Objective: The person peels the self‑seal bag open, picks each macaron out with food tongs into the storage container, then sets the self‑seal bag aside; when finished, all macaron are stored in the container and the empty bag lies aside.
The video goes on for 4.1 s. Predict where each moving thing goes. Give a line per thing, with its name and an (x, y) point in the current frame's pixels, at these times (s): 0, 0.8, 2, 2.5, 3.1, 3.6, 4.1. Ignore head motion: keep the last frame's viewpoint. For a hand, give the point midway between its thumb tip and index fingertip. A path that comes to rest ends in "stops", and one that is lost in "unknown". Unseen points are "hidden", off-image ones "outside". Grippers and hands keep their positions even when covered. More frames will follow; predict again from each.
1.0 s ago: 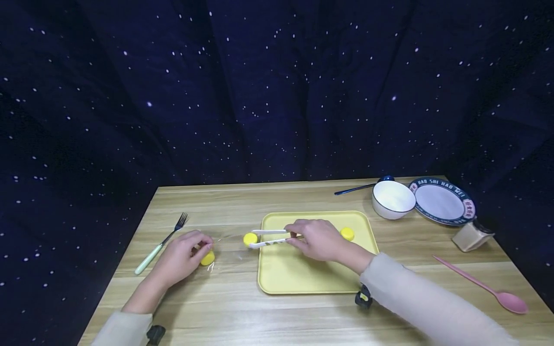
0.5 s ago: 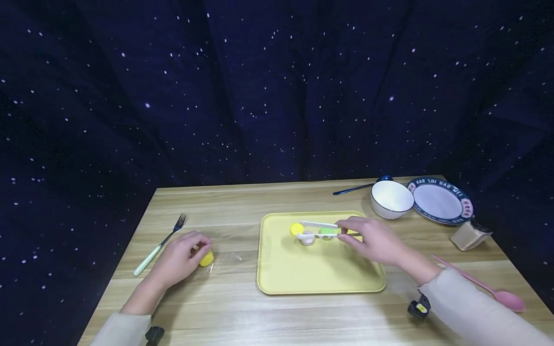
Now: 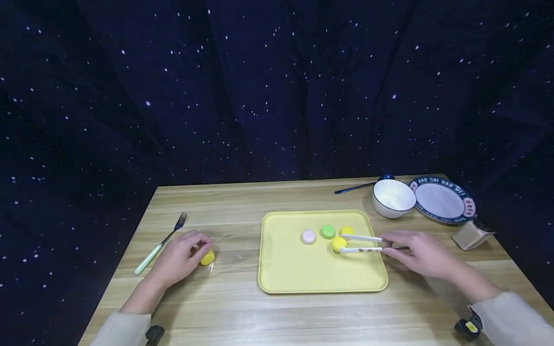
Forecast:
white food tongs: (365, 244) (373, 240) (264, 242) (239, 248) (231, 251) (226, 252) (239, 246)
right hand: (373, 244) (378, 238) (271, 238) (248, 243) (238, 249) (234, 246) (248, 240)

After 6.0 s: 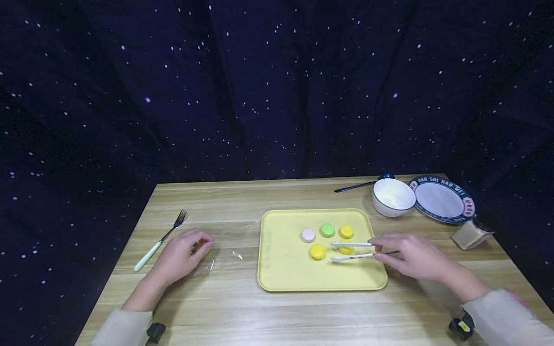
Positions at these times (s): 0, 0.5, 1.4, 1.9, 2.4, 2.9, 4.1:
white food tongs: (357, 251) (327, 230) (248, 242) (236, 242) (232, 242) (223, 246) (231, 241)
left hand: (208, 241) (208, 241) (209, 241) (192, 237) (183, 243) (191, 248) (192, 254)
right hand: (363, 246) (334, 230) (255, 236) (245, 238) (239, 238) (232, 245) (238, 239)

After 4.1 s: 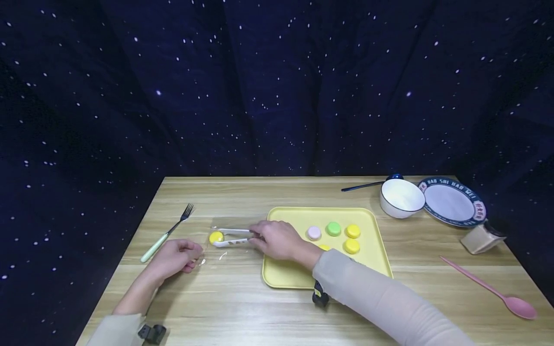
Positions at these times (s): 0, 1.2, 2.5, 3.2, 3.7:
white food tongs: (237, 236) (270, 231) (332, 251) (363, 238) (410, 234)
yellow macaron: (216, 237) (246, 232) (307, 251) stops
left hand: (198, 248) (198, 250) (188, 251) stops
right hand: (245, 235) (278, 230) (339, 250) (373, 242) (414, 239)

